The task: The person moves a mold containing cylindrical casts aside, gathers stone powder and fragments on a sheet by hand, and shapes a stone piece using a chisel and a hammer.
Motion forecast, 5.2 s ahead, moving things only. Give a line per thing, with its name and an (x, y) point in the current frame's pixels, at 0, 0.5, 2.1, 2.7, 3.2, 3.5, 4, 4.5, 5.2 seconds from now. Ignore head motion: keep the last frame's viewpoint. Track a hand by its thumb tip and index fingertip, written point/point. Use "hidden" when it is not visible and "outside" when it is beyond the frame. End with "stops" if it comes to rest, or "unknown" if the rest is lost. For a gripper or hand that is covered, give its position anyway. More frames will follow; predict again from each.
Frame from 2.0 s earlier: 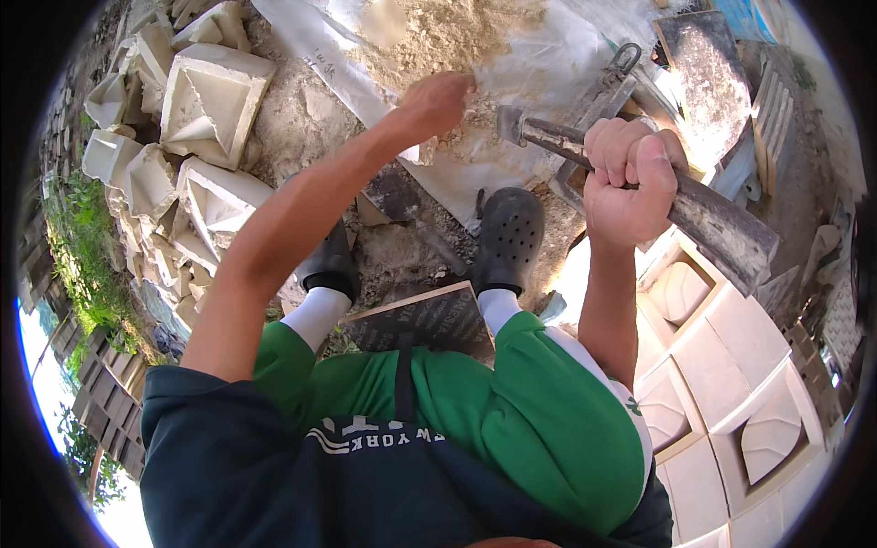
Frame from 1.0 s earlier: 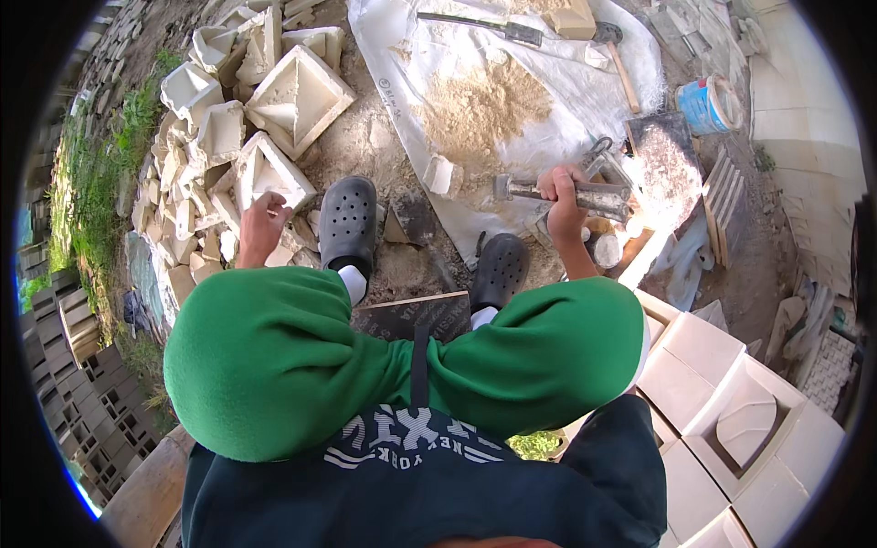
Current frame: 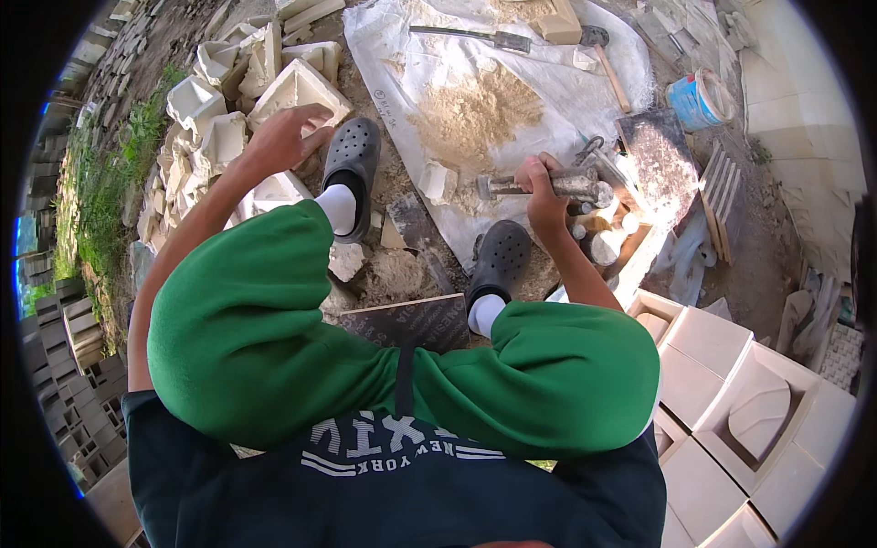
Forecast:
long-handled tamping hammer with metal head: (540, 186) (535, 184) (532, 169) (537, 168) (547, 154) (539, 157) (548, 151) (550, 135) (544, 131)
left hand: (330, 131)/(327, 115) (439, 164)/(450, 136) (424, 182)/(431, 161) stops
right hand: (528, 161)/(533, 183) (536, 160)/(539, 186) (538, 155)/(543, 180) (554, 159)/(555, 183) (556, 137)/(561, 161) (546, 139)/(547, 164) (564, 131)/(567, 156) (566, 112)/(567, 141) (543, 107)/(549, 133)

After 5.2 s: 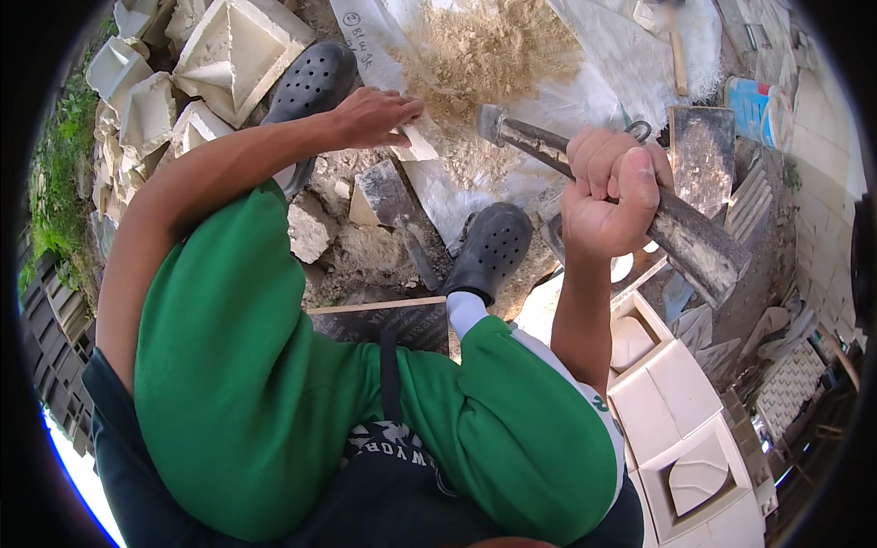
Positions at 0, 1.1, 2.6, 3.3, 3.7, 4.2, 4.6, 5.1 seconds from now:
long-handled tamping hammer with metal head: (610, 182) (595, 150) (569, 202) (583, 142) (633, 218) (607, 229) (574, 226) (578, 236)
left hand: (401, 142)/(416, 109) (440, 107)/(443, 101) (457, 90)/(477, 79) (448, 98)/(459, 76) (464, 109)/(475, 92) (464, 107)/(466, 99) (429, 128)/(438, 96) (378, 135)/(399, 97)
right hand: (624, 143)/(617, 183) (606, 117)/(599, 157) (578, 189)/(570, 210) (596, 110)/(593, 145) (681, 205)/(660, 232) (637, 214)/(625, 238) (589, 223)/(583, 241) (588, 231)/(580, 248)

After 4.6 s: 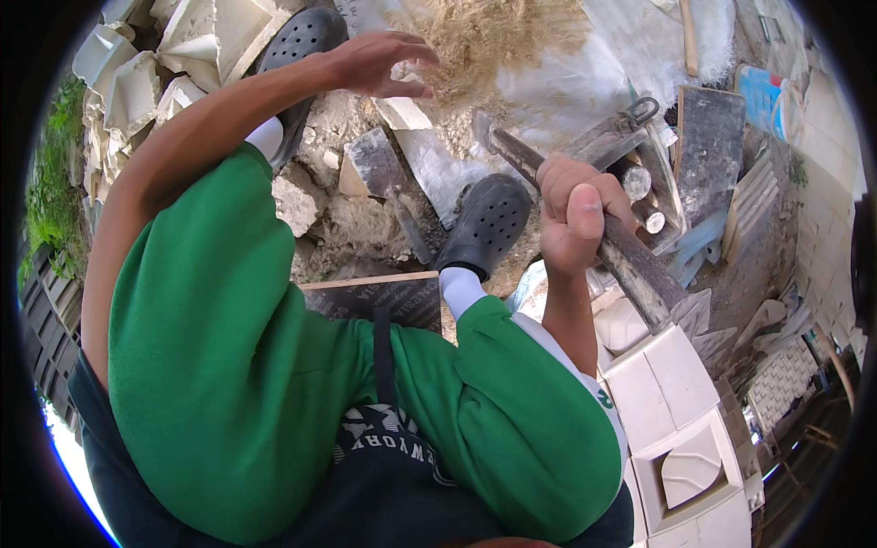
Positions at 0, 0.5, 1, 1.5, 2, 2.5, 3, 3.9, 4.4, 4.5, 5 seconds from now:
long-handled tamping hammer with metal head: (578, 203) (582, 215) (578, 227) (573, 195) (597, 204) (604, 215) (657, 247) (607, 213) (616, 229) (603, 220) (629, 235)
small white stone piece: (403, 111) (403, 111) (403, 111) (413, 119) (399, 69) (382, 59) stops
left hand: (424, 96)/(435, 63) (370, 103)/(393, 65) (375, 98)/(389, 61) (419, 123)/(458, 98) (392, 68)/(415, 54) (427, 146)/(430, 114) (463, 152)/(464, 121) (457, 120)/(456, 110) (461, 128)/(461, 117) (464, 131)/(464, 119) (478, 138)/(479, 131)
right hand: (595, 201)/(587, 220) (594, 209)/(584, 228) (572, 221)/(567, 235) (576, 175)/(566, 190) (615, 185)/(600, 201) (621, 203)/(608, 217) (688, 258)/(668, 264) (624, 196)/(610, 216) (642, 218)/(623, 239) (624, 208)/(607, 228) (669, 247)/(647, 263)

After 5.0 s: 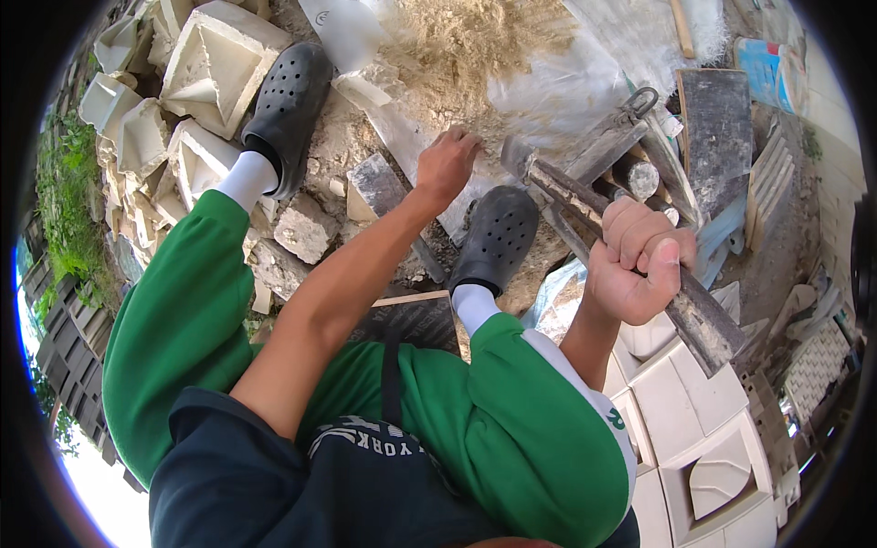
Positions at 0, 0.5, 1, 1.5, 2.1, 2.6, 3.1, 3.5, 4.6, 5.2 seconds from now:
long-handled tamping hammer with metal head: (623, 236) (599, 224) (596, 205) (587, 225) (568, 185) (569, 171) (556, 183) (542, 177) (585, 226) (543, 169)
left hand: (479, 150)/(479, 143) (456, 125)/(456, 114) (451, 124)/(452, 115) (446, 128)/(451, 117) (442, 130)/(444, 118) (439, 132)/(440, 118) (436, 152)/(429, 136) (435, 151)/(426, 129) (444, 142)/(444, 133) (442, 138)/(442, 127)
right hand: (667, 243)/(647, 263) (629, 214)/(615, 241) (620, 188)/(607, 211) (600, 218)/(584, 231) (573, 167)/(569, 182) (570, 154)/(565, 176) (546, 155)/(540, 173) (518, 148)/(518, 164) (591, 197)/(581, 220) (529, 137)/(532, 158)

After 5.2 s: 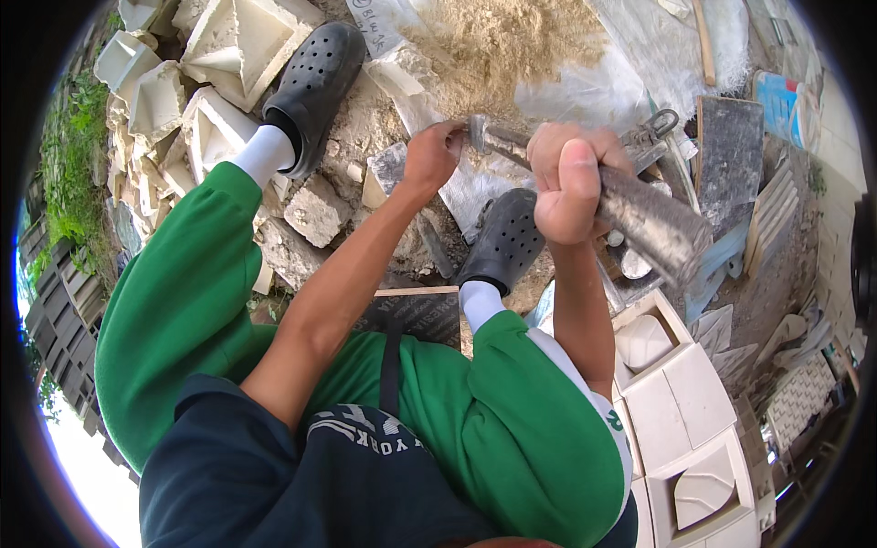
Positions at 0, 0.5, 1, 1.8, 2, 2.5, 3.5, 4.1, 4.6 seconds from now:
long-handled tamping hammer with metal head: (578, 178) (570, 174) (603, 187) (593, 186) (580, 210) (576, 213) (584, 227) (626, 223) (596, 190)
left hand: (463, 135)/(463, 125) (453, 131)/(453, 117) (465, 134)/(466, 122) (465, 148)/(467, 135) (464, 146)/(468, 134) (457, 148)/(461, 137) (440, 143)/(440, 134) (477, 136)/(477, 129) (468, 129)/(467, 114)
right hand: (570, 146)/(569, 166) (553, 148)/(555, 166) (620, 160)/(610, 184) (591, 160)/(579, 174) (598, 204)/(588, 217) (560, 197)/(557, 208) (571, 207)/(564, 221) (663, 221)/(646, 241) (595, 161)/(589, 185)

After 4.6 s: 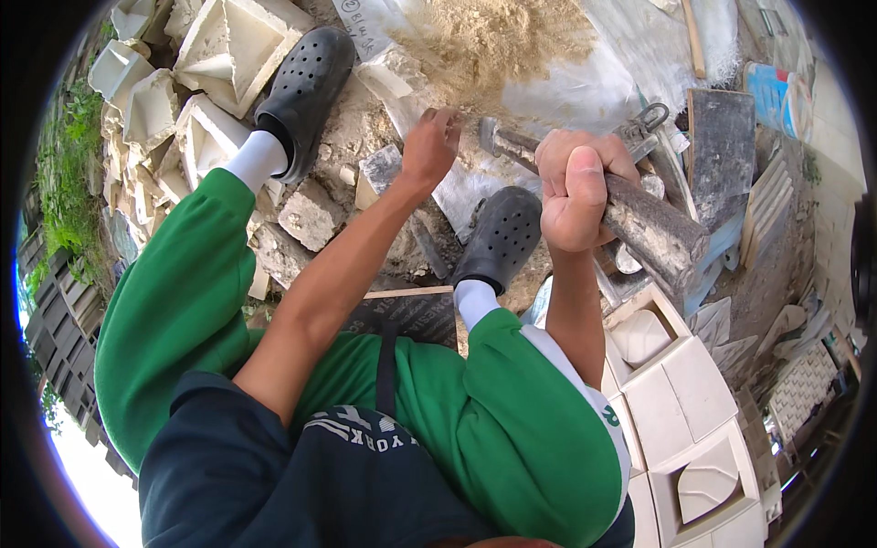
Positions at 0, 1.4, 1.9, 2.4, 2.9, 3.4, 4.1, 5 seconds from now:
long-handled tamping hammer with metal head: (584, 185) (566, 177) (583, 193) (565, 204) (532, 182) (531, 177) (647, 242) (654, 254)
left hand: (458, 129)/(457, 114) (445, 121)/(446, 110) (444, 123)/(445, 114) (442, 119)/(443, 110) (437, 117)/(441, 107) (432, 130)/(436, 117) (485, 141)/(489, 120) (475, 130)/(480, 121)
right hand: (581, 156)/(577, 180) (571, 150)/(564, 171) (594, 158)/(586, 180) (552, 165)/(546, 184) (536, 171)/(535, 183) (522, 151)/(519, 167) (692, 257)/(674, 263) (691, 257)/(669, 266)

